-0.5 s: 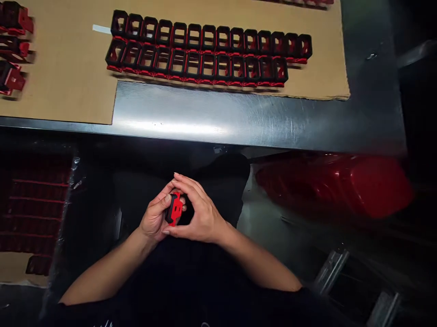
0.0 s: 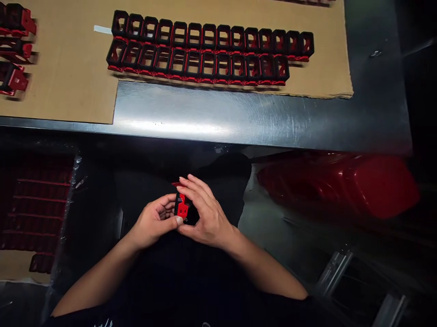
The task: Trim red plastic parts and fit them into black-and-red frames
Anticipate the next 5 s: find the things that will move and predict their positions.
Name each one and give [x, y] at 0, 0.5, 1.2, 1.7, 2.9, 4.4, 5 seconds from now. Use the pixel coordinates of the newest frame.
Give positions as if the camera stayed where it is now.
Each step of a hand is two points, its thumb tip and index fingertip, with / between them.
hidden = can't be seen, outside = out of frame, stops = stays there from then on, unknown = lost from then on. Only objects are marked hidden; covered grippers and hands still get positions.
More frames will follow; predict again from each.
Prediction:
black-and-red plastic frame: [182, 206] [183, 212] [175, 213] [173, 216] stops
left hand: [184, 219]/[185, 197] [174, 216]/[185, 201] [180, 227]/[169, 190] [181, 227]/[153, 205] [183, 236]/[168, 202] [159, 193]/[173, 214] [154, 198]/[174, 206]
right hand: [178, 221]/[178, 188] [182, 229]/[184, 221] [181, 225]/[175, 227] [176, 230]/[177, 210] [182, 222]/[176, 217] [182, 217]/[175, 212] [182, 217]/[175, 214]

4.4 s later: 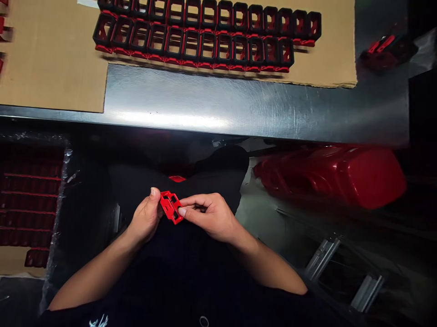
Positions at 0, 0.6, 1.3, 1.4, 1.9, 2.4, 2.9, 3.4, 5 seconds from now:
black-and-red plastic frame: [171, 207] [170, 210] [170, 212] [170, 213] [173, 210] [164, 209] [165, 209] [167, 205] outside
left hand: [155, 186]/[170, 208] [149, 191]/[171, 200] [154, 192]/[173, 210] [154, 191]/[177, 202] [160, 212]/[176, 196] [160, 204]/[173, 201] [165, 217]/[175, 199] [166, 212]/[159, 187] outside
right hand: [179, 210]/[173, 205] [179, 210]/[172, 207] [177, 218]/[173, 214] [178, 218]/[175, 213] [183, 199]/[182, 195] [182, 199]/[174, 186] [176, 219]/[171, 187] [178, 216]/[177, 193] [166, 202]/[170, 196]

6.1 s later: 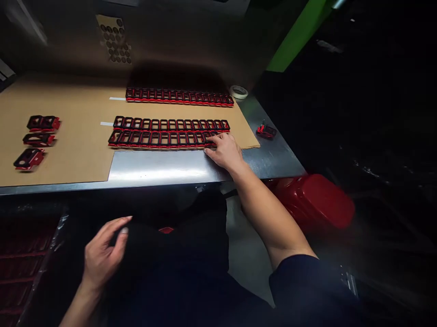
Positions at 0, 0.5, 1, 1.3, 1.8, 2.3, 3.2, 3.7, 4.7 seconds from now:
black-and-red plastic frame: [220, 139] [172, 224] [166, 252] [168, 246] [164, 243] [163, 248] [162, 249] [166, 250] [156, 257]
black-and-red plastic frame: [210, 139] [162, 223] [151, 246] [150, 251] [148, 259] [145, 257] [149, 263] stops
left hand: [123, 231]/[126, 221] [171, 220]/[166, 214] [159, 241]/[164, 236] [157, 242]/[161, 244] [165, 260]/[161, 239] [155, 256]/[161, 235] [167, 267]/[157, 228] [166, 266]/[163, 235] [166, 273]/[154, 233]
right hand: [207, 148]/[207, 140] [168, 251]/[163, 240] [155, 279]/[158, 229] [158, 270]/[163, 227] [172, 264]/[168, 230] [166, 261]/[169, 262] [165, 265]/[162, 272] [166, 263]/[165, 248] [164, 257]/[159, 258]

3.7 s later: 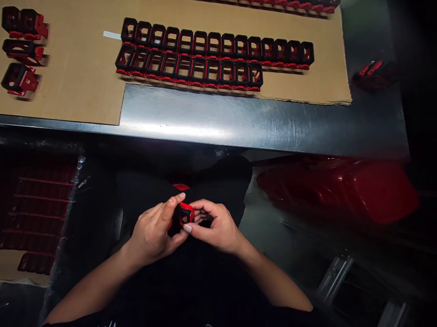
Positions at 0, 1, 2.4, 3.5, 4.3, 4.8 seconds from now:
black-and-red plastic frame: [186, 214] [174, 220] [182, 222] [188, 218] [188, 224] [191, 224]
left hand: [182, 226]/[183, 200] [183, 234]/[173, 196] [184, 227]/[181, 203] [186, 230]/[186, 197] [181, 232]/[188, 203] [183, 233]/[191, 201]
right hand: [184, 228]/[184, 211] [183, 222]/[177, 220] [189, 220]/[182, 217] [187, 216]/[188, 219] [186, 221]/[191, 222] [187, 220]/[189, 223]

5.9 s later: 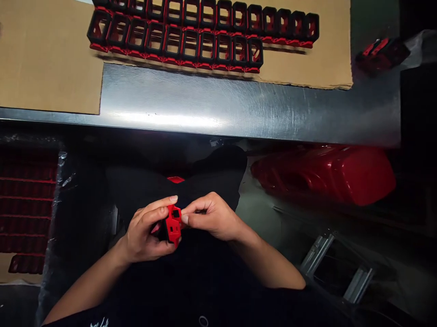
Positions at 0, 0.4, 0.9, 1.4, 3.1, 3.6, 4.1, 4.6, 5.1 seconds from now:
black-and-red plastic frame: [173, 224] [176, 226] [178, 226] [182, 228] hidden hidden hidden outside outside
black-and-red plastic frame: hidden hidden [161, 232] [163, 233] hidden hidden [172, 205] [180, 202] [176, 206]
left hand: [178, 233]/[170, 207] [181, 233]/[170, 217] [184, 235]/[170, 212] [184, 233]/[178, 212] unknown
right hand: [180, 218]/[177, 223] [177, 221]/[176, 222] [177, 223]/[175, 219] [182, 212]/[181, 216] [176, 195]/[180, 192] [167, 198]/[171, 192] [164, 223]/[172, 177] [174, 214]/[174, 183] [191, 210]/[185, 204]

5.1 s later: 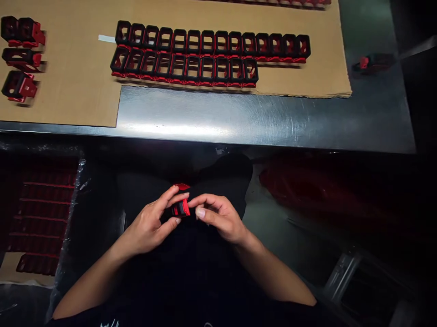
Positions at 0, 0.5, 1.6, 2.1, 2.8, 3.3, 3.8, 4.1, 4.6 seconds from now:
black-and-red plastic frame: [180, 209] [179, 207] [179, 215] [182, 219] [181, 212] [179, 217] [175, 220] [176, 217] [174, 215]
left hand: [178, 219]/[180, 185] [184, 228]/[173, 187] [181, 223]/[174, 198] [178, 222]/[160, 223] [187, 226]/[162, 185] [172, 231]/[183, 200] [182, 232]/[165, 204] [183, 232]/[168, 200] [162, 219]/[181, 205]
right hand: [193, 212]/[188, 207] [183, 225]/[181, 227] [186, 221]/[181, 207] [185, 228]/[180, 208] [190, 209]/[178, 205] [185, 225]/[176, 224] [183, 220]/[178, 217] [182, 218]/[179, 218] [186, 213]/[183, 207]

